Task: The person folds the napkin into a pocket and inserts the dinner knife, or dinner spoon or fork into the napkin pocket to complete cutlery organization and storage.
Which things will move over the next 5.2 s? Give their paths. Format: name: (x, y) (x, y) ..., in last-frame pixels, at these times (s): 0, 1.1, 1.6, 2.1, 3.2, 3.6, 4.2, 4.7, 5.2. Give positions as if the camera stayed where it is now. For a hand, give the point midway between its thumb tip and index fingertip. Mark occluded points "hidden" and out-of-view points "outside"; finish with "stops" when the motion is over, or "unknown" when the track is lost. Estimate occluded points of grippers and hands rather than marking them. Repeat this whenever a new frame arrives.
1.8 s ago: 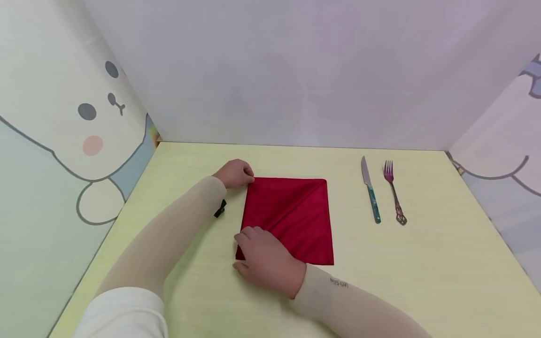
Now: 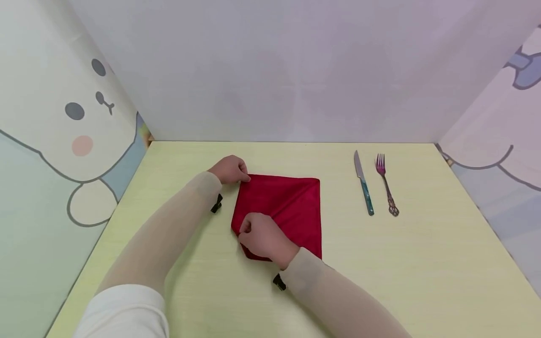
red cloth napkin: (281, 213) (272, 214) (270, 216) (251, 212) (256, 220) (264, 223) (280, 220) (288, 220) (284, 218)
left hand: (246, 180) (237, 175) (231, 181) (227, 162) (286, 180) (289, 181) (307, 179) (313, 180) (305, 175)
right hand: (244, 241) (246, 243) (248, 245) (246, 241) (288, 245) (302, 248) (322, 247) (334, 254) (333, 255)

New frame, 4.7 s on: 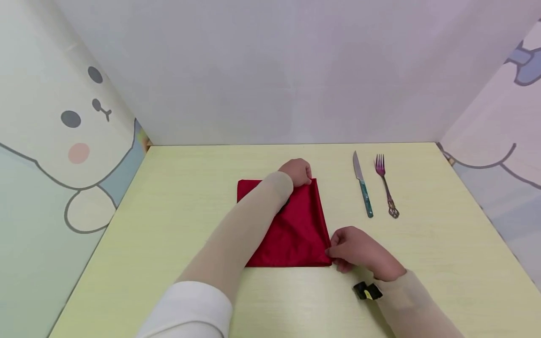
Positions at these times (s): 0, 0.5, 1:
left hand: (311, 182) (303, 177) (251, 175)

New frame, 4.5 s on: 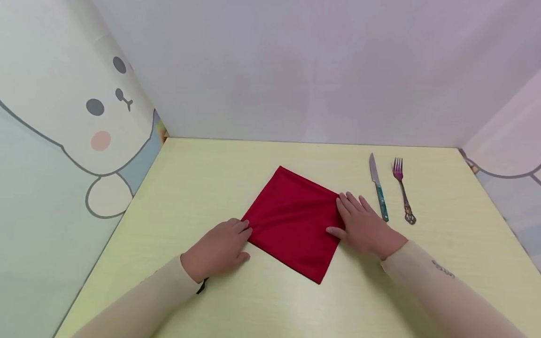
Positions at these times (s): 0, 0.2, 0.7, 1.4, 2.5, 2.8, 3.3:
left hand: (248, 246) (250, 257) (252, 264) (256, 265) stops
right hand: (334, 218) (329, 207) (329, 199) (332, 203) (329, 215) (334, 189) (329, 181)

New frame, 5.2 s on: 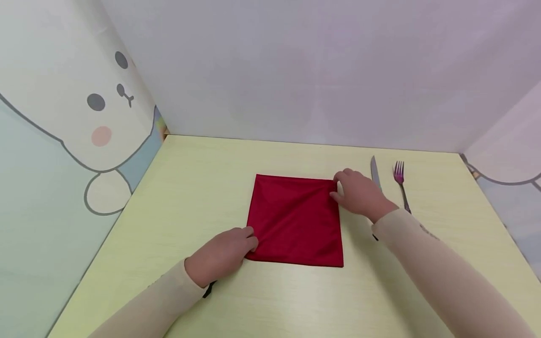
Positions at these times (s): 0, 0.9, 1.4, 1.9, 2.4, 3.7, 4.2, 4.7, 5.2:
left hand: (244, 255) (246, 243) (249, 242) (248, 246) (247, 230) (251, 220) (251, 220) (251, 217) (252, 222)
right hand: (336, 191) (330, 266) (330, 260) (334, 247) (341, 234) (337, 223) (334, 228) (336, 231) (321, 242)

